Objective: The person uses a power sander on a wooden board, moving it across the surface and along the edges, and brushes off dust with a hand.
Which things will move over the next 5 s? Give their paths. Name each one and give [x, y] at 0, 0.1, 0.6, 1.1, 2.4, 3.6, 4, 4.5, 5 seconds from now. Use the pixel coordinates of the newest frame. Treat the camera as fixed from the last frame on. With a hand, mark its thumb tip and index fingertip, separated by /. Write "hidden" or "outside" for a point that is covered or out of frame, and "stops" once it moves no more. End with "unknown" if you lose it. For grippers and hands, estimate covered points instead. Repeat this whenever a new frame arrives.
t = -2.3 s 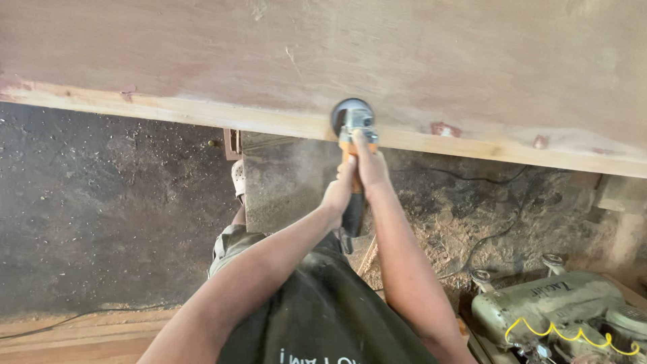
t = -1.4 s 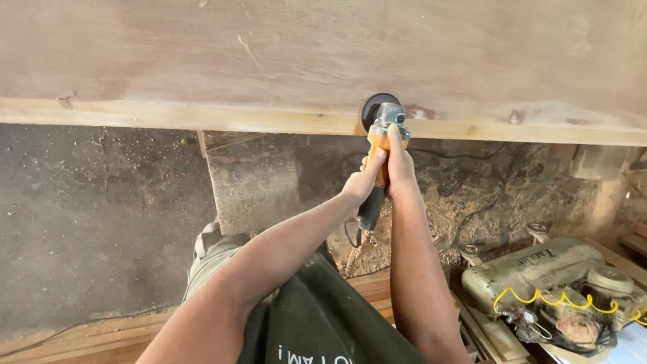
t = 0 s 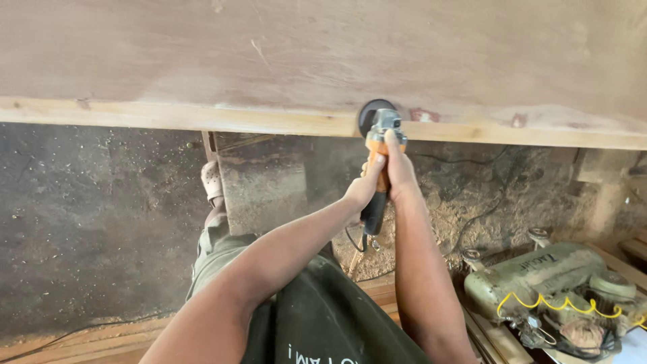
orange and grey power sander: [381, 150] [361, 149] [262, 131] [203, 118] [380, 169] [350, 146] [284, 129] [207, 148] [409, 170]
left hand: [380, 159]/[383, 188] [359, 157]/[371, 187] [257, 138]/[280, 160] [198, 135]/[233, 145] [372, 183]/[382, 193] [347, 157]/[348, 176] [275, 144]/[296, 158] [200, 172]/[235, 166] [402, 182]/[406, 200]
right hand: [392, 132]/[371, 147] [369, 133]/[352, 148] [257, 108]/[253, 128] [182, 100]/[188, 121] [381, 164]/[371, 179] [358, 129]/[339, 142] [285, 114]/[274, 131] [185, 156]/[200, 159] [420, 160]/[402, 177]

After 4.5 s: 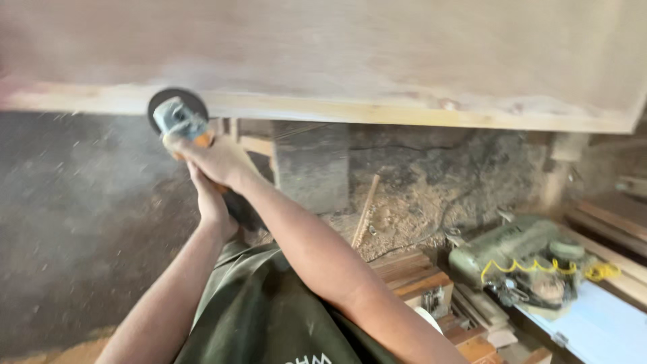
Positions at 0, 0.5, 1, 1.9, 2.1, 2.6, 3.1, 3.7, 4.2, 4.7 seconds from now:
orange and grey power sander: [192, 139] [387, 156] [402, 148] [157, 118] [101, 113] [221, 123] [180, 132] [170, 139] [125, 138] [201, 158]
left hand: [187, 162]/[220, 157] [382, 168]/[386, 186] [399, 158]/[389, 177] [145, 129]/[188, 142] [85, 129]/[144, 140] [215, 138]/[241, 165] [173, 148]/[204, 164] [168, 158]/[194, 172] [128, 163]/[167, 168] [199, 175]/[222, 186]
right hand: [172, 145]/[185, 150] [397, 146]/[381, 163] [413, 136]/[392, 144] [130, 93]/[140, 114] [62, 101]/[98, 126] [215, 104]/[210, 129] [172, 113]/[176, 125] [153, 122]/[162, 132] [98, 130]/[117, 152] [183, 148]/[191, 148]

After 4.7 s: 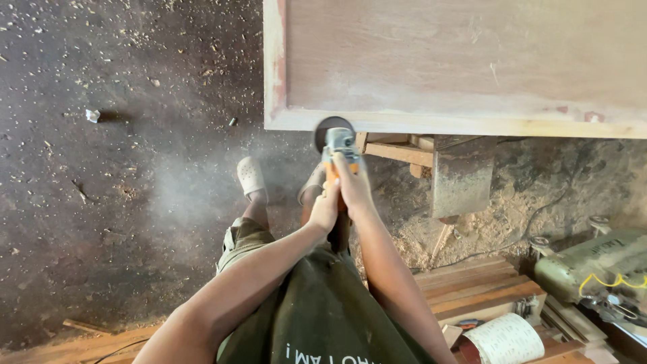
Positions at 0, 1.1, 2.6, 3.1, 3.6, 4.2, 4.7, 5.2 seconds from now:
orange and grey power sander: [341, 165] [366, 157] [329, 149] [280, 142] [311, 146] [432, 160] [449, 208] [453, 174]
large framed wooden board: [465, 65] [465, 65] [465, 65] [465, 65] [465, 65] [465, 65] [410, 22] [417, 34]
left hand: [334, 180]/[347, 190] [361, 175]/[370, 184] [324, 163]/[330, 170] [279, 167]/[301, 169] [307, 169]/[324, 177] [252, 121]/[266, 136] [194, 38]/[195, 71] [228, 86]/[236, 107]
right hand: [339, 157]/[338, 156] [369, 148]/[358, 160] [333, 135]/[322, 146] [268, 143]/[279, 158] [307, 140]/[302, 155] [443, 148]/[425, 150] [432, 214]/[436, 199] [435, 177]/[438, 167]

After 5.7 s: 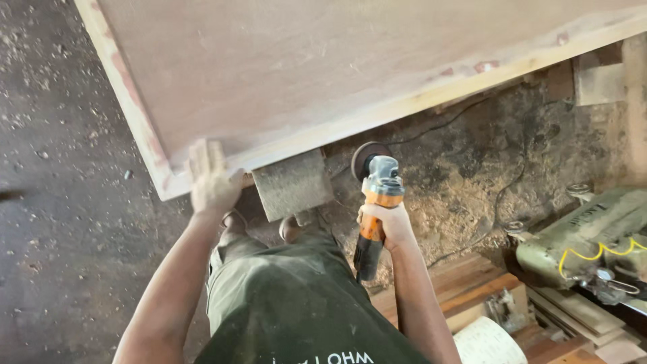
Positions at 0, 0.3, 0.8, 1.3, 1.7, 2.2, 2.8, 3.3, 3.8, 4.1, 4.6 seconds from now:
orange and grey power sander: [380, 200] [429, 217] [481, 268] [492, 318] [493, 275] [467, 202] [381, 166] [408, 171] [495, 151] [516, 131] [497, 128]
left hand: [241, 170]/[208, 144] [327, 172]/[311, 134] [421, 146]/[420, 103] [453, 127]/[455, 79] [424, 169]/[428, 121] [342, 172]/[320, 140] [364, 210]/[370, 204] [395, 190]/[407, 185] [483, 157]/[494, 169] [508, 138]/[508, 155] [486, 135]/[490, 154]
right hand: [365, 209]/[366, 197] [416, 228]/[413, 210] [466, 274]/[463, 260] [484, 319]/[478, 311] [481, 278]/[479, 265] [454, 212]/[449, 197] [374, 184]/[372, 179] [410, 184]/[405, 179] [488, 163]/[484, 158] [510, 139]/[503, 134] [490, 135]/[484, 131]

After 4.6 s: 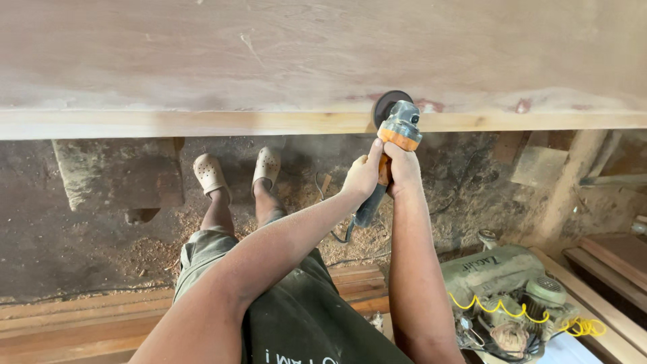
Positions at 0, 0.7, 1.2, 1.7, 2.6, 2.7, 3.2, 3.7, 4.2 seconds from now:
orange and grey power sander: [396, 140] [334, 123] [306, 113] [259, 107] [321, 144] [344, 145] [337, 157] [415, 159] [349, 127]
left hand: [379, 142]/[382, 166] [308, 128]/[323, 157] [275, 120]/[301, 148] [226, 117]/[264, 135] [297, 156]/[313, 159] [322, 153]/[341, 172] [317, 169]/[310, 163] [399, 160]/[405, 186] [324, 131]/[345, 153]
right hand: [387, 145]/[384, 138] [324, 130]/[322, 123] [297, 122]/[295, 116] [247, 118]/[248, 110] [308, 157]/[308, 154] [332, 156]/[331, 153] [331, 173]/[330, 166] [406, 164]/[403, 157] [338, 134]/[336, 123]

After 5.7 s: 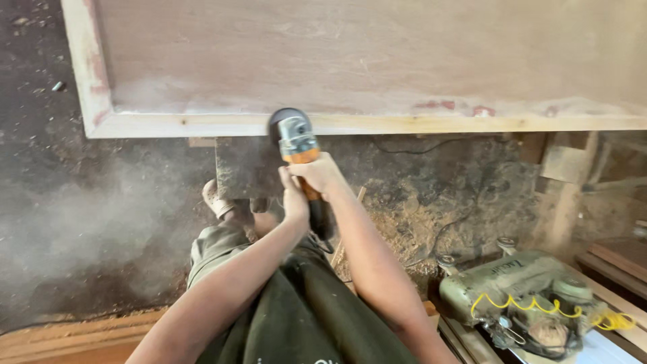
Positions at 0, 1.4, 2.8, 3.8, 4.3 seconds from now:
orange and grey power sander: [299, 154] [306, 158] [215, 153] [233, 136] [188, 132]
left hand: [280, 171]/[308, 177] [283, 166]/[309, 181] [192, 170]/[229, 172] [216, 151]/[250, 161] [167, 151]/[213, 167]
right hand: [290, 171]/[290, 165] [294, 172]/[295, 167] [198, 172]/[202, 166] [209, 145]/[217, 137] [165, 147]/[174, 139]

